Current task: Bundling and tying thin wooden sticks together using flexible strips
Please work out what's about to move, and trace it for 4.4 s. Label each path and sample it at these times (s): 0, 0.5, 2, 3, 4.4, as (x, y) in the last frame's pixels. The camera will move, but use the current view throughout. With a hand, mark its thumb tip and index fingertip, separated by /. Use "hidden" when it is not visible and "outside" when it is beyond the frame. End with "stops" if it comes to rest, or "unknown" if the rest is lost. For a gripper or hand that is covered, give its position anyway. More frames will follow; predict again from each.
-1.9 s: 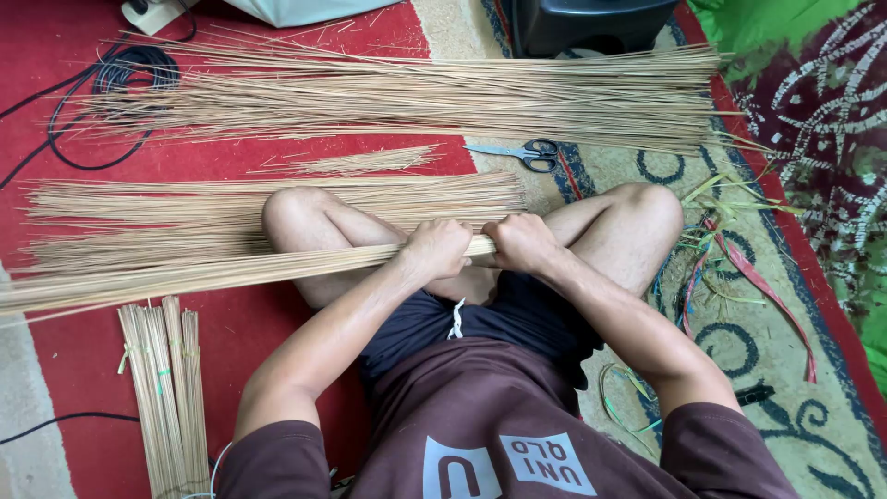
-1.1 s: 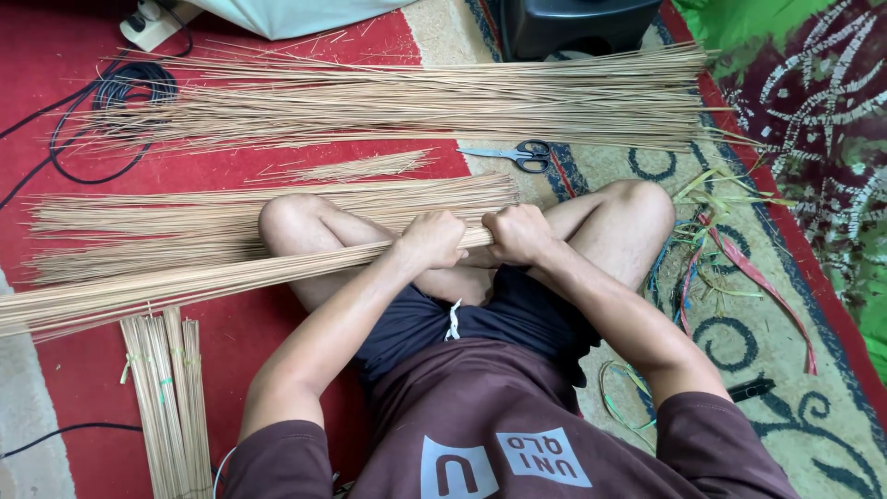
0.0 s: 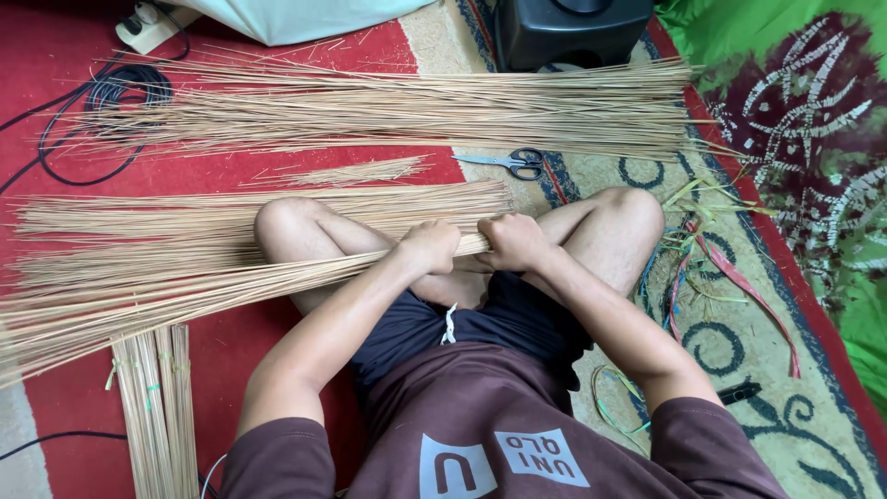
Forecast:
long bundle of thin wooden sticks: (249, 286) (247, 289) (243, 305) (222, 318) (246, 289)
left hand: (444, 257)/(443, 252) (446, 256)/(436, 256) (418, 250)/(411, 245) (420, 248)/(409, 247) (447, 222)/(436, 212)
right hand: (480, 257)/(482, 236) (483, 243)/(485, 230) (507, 193)/(509, 184) (479, 187)/(481, 185) (509, 204)/(507, 214)

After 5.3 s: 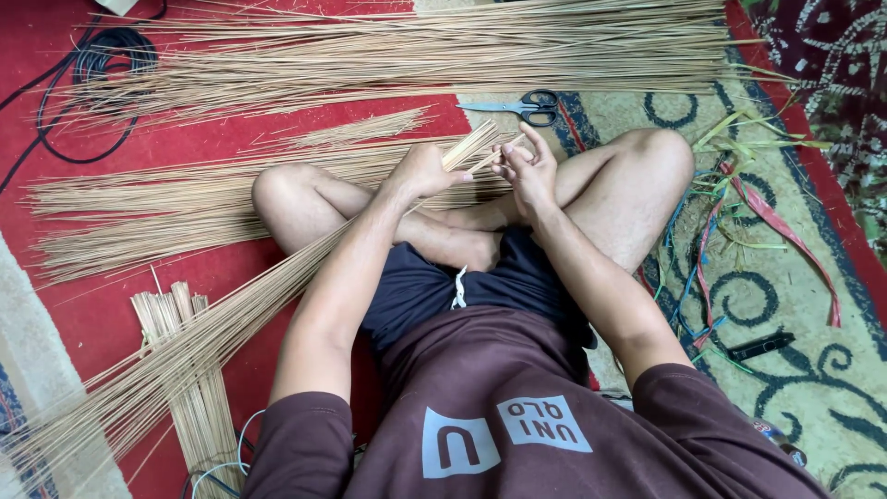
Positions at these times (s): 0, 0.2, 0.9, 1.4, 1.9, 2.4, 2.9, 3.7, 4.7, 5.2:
long bundle of thin wooden sticks: (263, 298) (263, 300) (260, 298) (249, 277) (256, 264) (253, 248) (257, 235) (256, 210) (258, 224) (256, 231)
left hand: (473, 180)/(445, 175) (476, 185)/(443, 178) (470, 188)/(444, 180) (450, 195)/(432, 186) (464, 213)/(454, 203) (449, 214)/(443, 205) (453, 205)/(454, 200) (446, 197)/(447, 190) (446, 193)/(454, 186) (450, 202)/(439, 207)
right hand: (505, 147)/(519, 126) (502, 148)/(513, 126) (487, 155)/(497, 131) (577, 102)/(546, 102) (544, 107)/(489, 112) (574, 99)/(515, 107) (478, 231)/(484, 211) (478, 204)/(485, 179) (483, 204)/(493, 189) (489, 189)/(496, 175)

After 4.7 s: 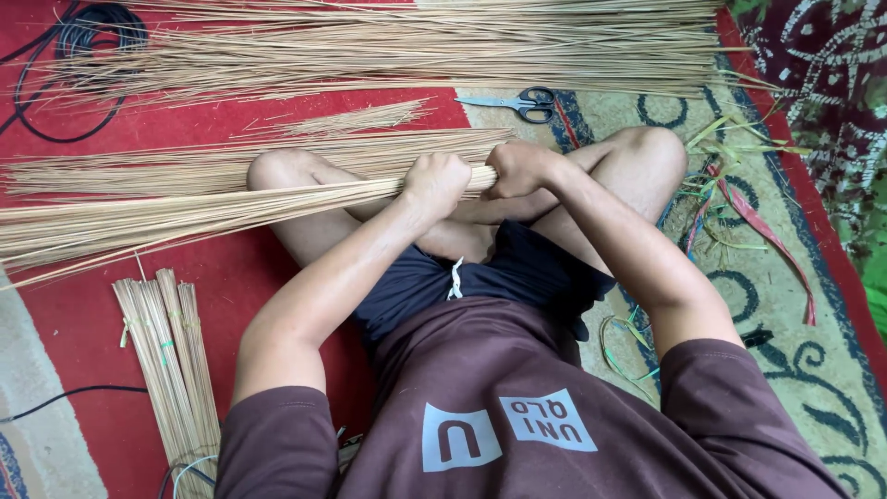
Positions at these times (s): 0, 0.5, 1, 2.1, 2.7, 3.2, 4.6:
long bundle of thin wooden sticks: (256, 208) (255, 214) (252, 221) (251, 251) (246, 265) (253, 305) (257, 296)
left hand: (448, 185)/(455, 179) (452, 194)/(441, 198) (447, 193)/(448, 189) (437, 206)/(425, 196) (437, 201)/(431, 194) (453, 193)/(453, 184) (468, 178)/(444, 174)
right hand: (485, 198)/(494, 183) (490, 184)/(498, 169) (541, 108)/(490, 118) (509, 155)/(510, 142) (508, 150)/(508, 153) (503, 158)/(497, 157) (508, 141)/(513, 131)

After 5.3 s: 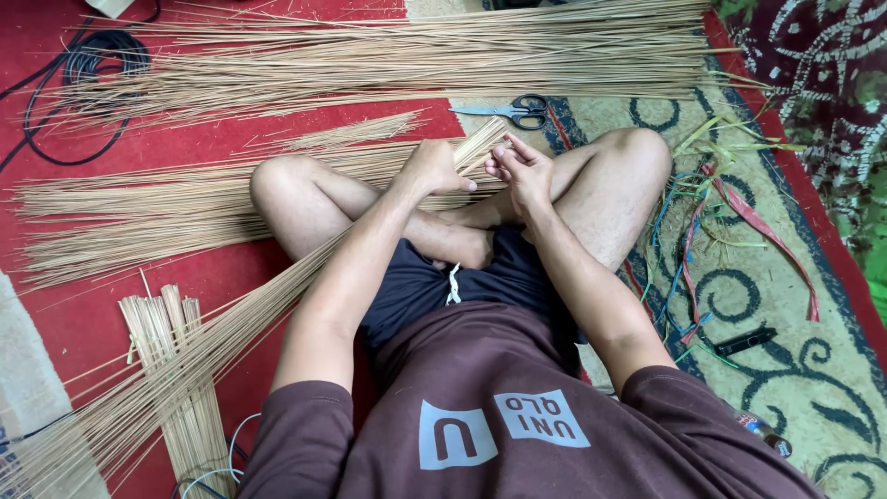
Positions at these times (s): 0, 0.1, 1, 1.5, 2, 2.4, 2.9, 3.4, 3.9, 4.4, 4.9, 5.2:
long bundle of thin wooden sticks: (263, 308) (263, 306) (259, 307) (256, 248) (260, 227) (256, 222) (254, 204) (255, 241) (257, 235) (253, 260) stops
left hand: (476, 191)/(449, 170) (475, 189)/(446, 168) (473, 185)/(450, 181) (456, 207)/(443, 197) (458, 204)/(455, 195) (460, 209)/(441, 185) (442, 193)/(444, 189) (458, 204)/(445, 194) (435, 200)/(440, 195) (407, 198)/(406, 188) stops
right hand: (497, 149)/(505, 132) (496, 150)/(506, 131) (499, 150)/(504, 133) (559, 105)/(506, 109) (481, 227)/(479, 191) (486, 191)/(494, 174) (483, 207)/(502, 206) (491, 189)/(492, 173) (563, 103)/(504, 116) (536, 97)/(532, 105) (513, 142)/(510, 138) (512, 146)/(507, 139)

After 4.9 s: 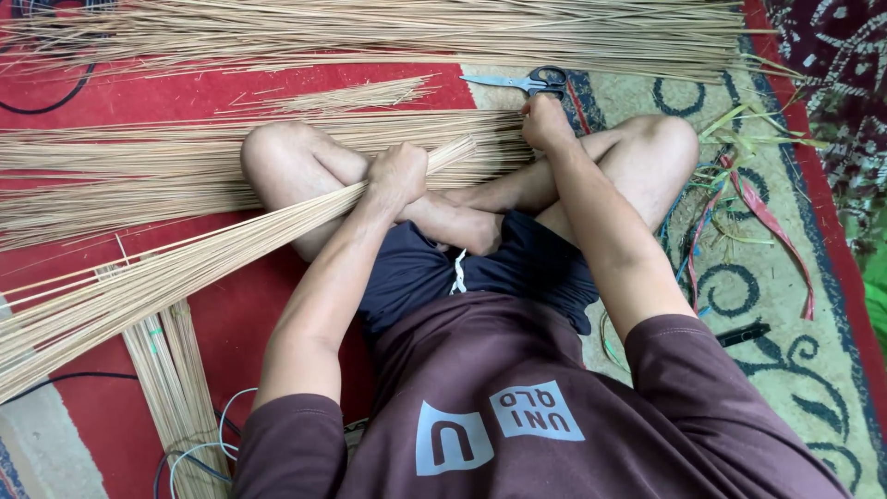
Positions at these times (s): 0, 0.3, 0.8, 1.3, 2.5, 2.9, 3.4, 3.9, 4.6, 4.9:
long bundle of thin wooden sticks: (243, 243) (248, 241) (240, 244) (242, 243) (239, 239) (240, 240) (251, 273) (255, 290) (253, 285) (260, 230)
single thin wooden stick: hidden hidden hidden hidden (259, 135) (252, 112) (267, 301) (269, 315) hidden hidden
left hand: (416, 179)/(411, 169) (416, 176)/(414, 167) (416, 179)/(415, 169) (417, 177)/(414, 167) (415, 177)/(413, 169) (418, 160)/(418, 151) (488, 159)/(456, 152) (496, 173)/(464, 165) (478, 168)/(459, 158) (490, 190)/(476, 169)
right hand: (525, 118)/(522, 113) (524, 123)/(520, 114) (522, 122)/(521, 125) (513, 139)/(510, 134) (509, 104)/(508, 100) (522, 99)/(521, 94) (523, 136)/(520, 129) (518, 127)/(520, 119) (571, 95)/(557, 92) (579, 73)/(508, 84)

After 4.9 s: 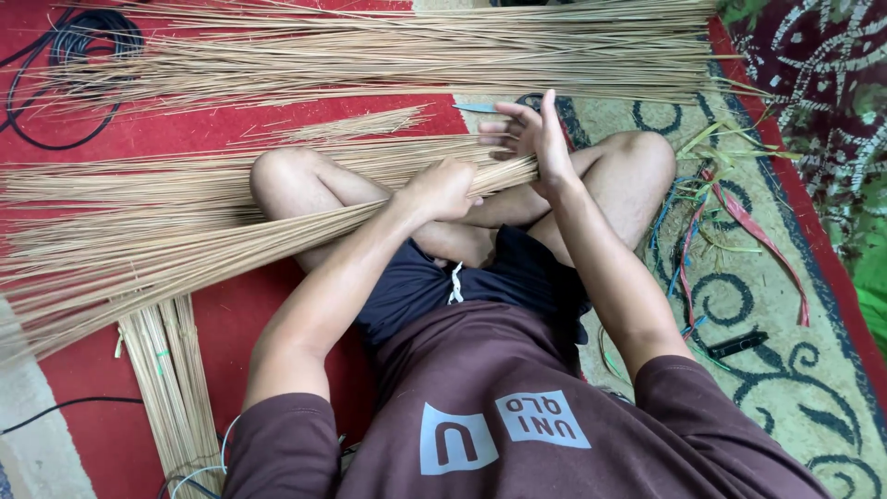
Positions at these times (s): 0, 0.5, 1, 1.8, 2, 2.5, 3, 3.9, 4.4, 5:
long bundle of thin wooden sticks: (263, 245) (267, 233) (259, 209) (259, 229) (255, 218) (259, 246) (265, 243) (266, 236) (255, 225) (269, 228)
left hand: (481, 204)/(467, 186) (458, 203)/(456, 188) (458, 188)/(462, 178) (461, 206)/(456, 196) (459, 198)/(451, 182) (460, 203)/(446, 198) (450, 206)/(458, 197) (452, 208)/(459, 194) (446, 205)/(450, 187) (482, 202)/(459, 205)
right hand: (554, 92)/(492, 107) (588, 94)/(520, 96) (485, 210)/(492, 193) (490, 205)/(508, 187) (486, 196)/(498, 183) (482, 201)/(487, 156) (594, 96)/(527, 99) (544, 112)/(478, 120) (476, 212)/(477, 143) (514, 191)/(513, 174)

